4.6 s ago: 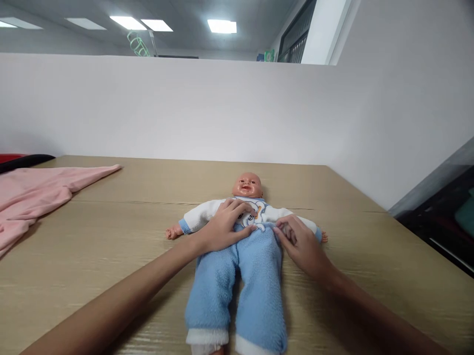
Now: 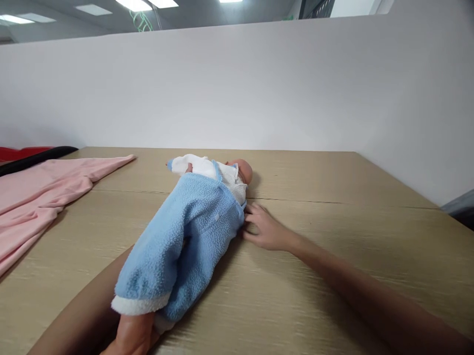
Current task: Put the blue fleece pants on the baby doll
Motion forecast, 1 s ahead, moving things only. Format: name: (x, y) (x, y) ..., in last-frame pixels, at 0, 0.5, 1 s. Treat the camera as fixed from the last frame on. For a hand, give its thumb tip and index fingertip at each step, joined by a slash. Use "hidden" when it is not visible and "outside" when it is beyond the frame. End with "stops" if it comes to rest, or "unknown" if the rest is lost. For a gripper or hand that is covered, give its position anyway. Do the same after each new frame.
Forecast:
right hand: (241, 232)/(241, 230) (255, 223)/(254, 219) (299, 240)/(299, 237)

